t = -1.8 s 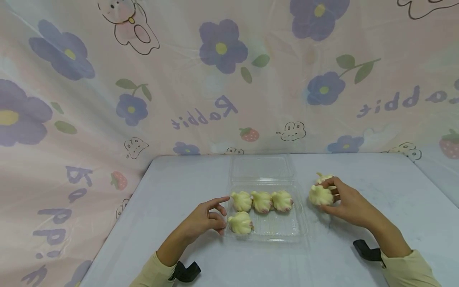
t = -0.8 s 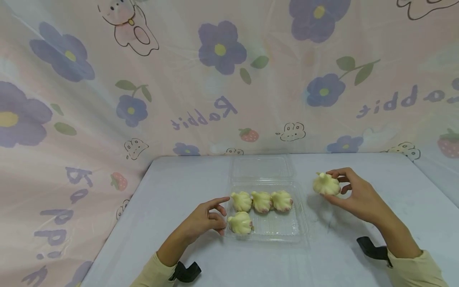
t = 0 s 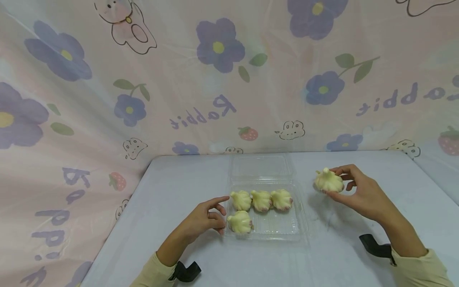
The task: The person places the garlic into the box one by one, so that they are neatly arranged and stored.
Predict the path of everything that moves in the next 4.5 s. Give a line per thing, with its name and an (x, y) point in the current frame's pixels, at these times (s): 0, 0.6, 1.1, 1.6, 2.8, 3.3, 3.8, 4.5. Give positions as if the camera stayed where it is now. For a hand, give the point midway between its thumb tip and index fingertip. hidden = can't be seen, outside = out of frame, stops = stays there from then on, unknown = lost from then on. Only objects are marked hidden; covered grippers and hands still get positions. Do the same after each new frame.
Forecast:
garlic bulb: (329, 182) (326, 183) (318, 186) (308, 191) (276, 209) (271, 213) (269, 217) (263, 222)
right hand: (334, 185) (329, 188) (321, 190) (312, 195) (278, 212) (272, 216) (268, 219) (269, 223)

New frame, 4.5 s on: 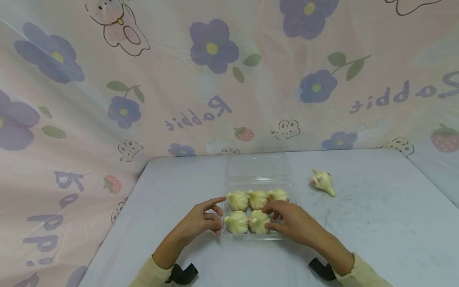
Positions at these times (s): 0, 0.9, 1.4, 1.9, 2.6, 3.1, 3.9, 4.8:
garlic bulb: (322, 181) (322, 181) (322, 181) (320, 181) (319, 183) (317, 183) (325, 186) (324, 191)
right hand: (266, 223) (274, 214) (296, 196) (326, 182) (331, 188) (330, 192) (338, 178) (329, 182)

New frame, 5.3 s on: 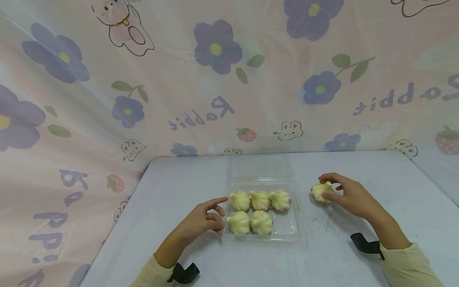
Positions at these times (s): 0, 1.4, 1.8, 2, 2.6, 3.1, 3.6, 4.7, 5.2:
garlic bulb: (322, 192) (318, 194) (318, 192) (318, 191) (321, 185) (325, 181) (329, 178) (319, 184) (314, 187)
right hand: (323, 188) (321, 197) (322, 195) (323, 194) (328, 188) (333, 183) (337, 181) (326, 186) (319, 188)

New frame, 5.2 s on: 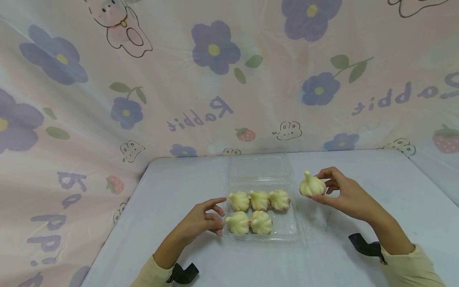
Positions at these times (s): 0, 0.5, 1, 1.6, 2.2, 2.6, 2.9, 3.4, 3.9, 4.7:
garlic bulb: (313, 187) (309, 188) (303, 194) (294, 202) (288, 207) (285, 210) (284, 213) (285, 219) stops
right hand: (318, 188) (310, 189) (304, 196) (296, 204) (289, 210) (287, 214) (286, 216) (286, 223) (287, 223) (291, 216)

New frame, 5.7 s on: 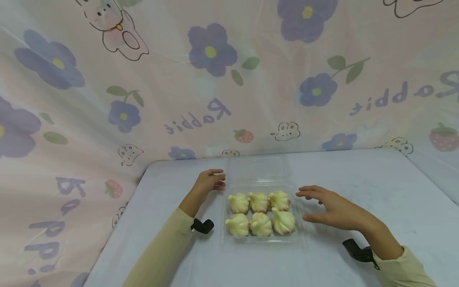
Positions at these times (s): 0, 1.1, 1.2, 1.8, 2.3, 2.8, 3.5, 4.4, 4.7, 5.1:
clear plastic clamshell box: (261, 206) (261, 207) (261, 207) (261, 201) (259, 197) (260, 195) (258, 193) (259, 190) stops
left hand: (225, 174) (227, 168) (226, 168) (224, 166) (224, 159) (222, 143) (218, 140) (220, 154) (221, 157) (223, 157)
right hand: (302, 207) (303, 211) (303, 213) (305, 216) (302, 215) (301, 214) (297, 212) (301, 202) (310, 173) (313, 153)

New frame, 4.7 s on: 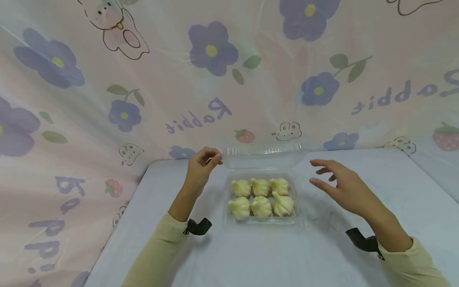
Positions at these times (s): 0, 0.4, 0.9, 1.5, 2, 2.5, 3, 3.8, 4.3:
left hand: (222, 156) (224, 156) (226, 164) (229, 180) (229, 189) (230, 195) stops
right hand: (312, 172) (315, 152) (315, 157) (316, 177) (316, 188) (314, 189) (310, 194) (307, 192) (308, 190)

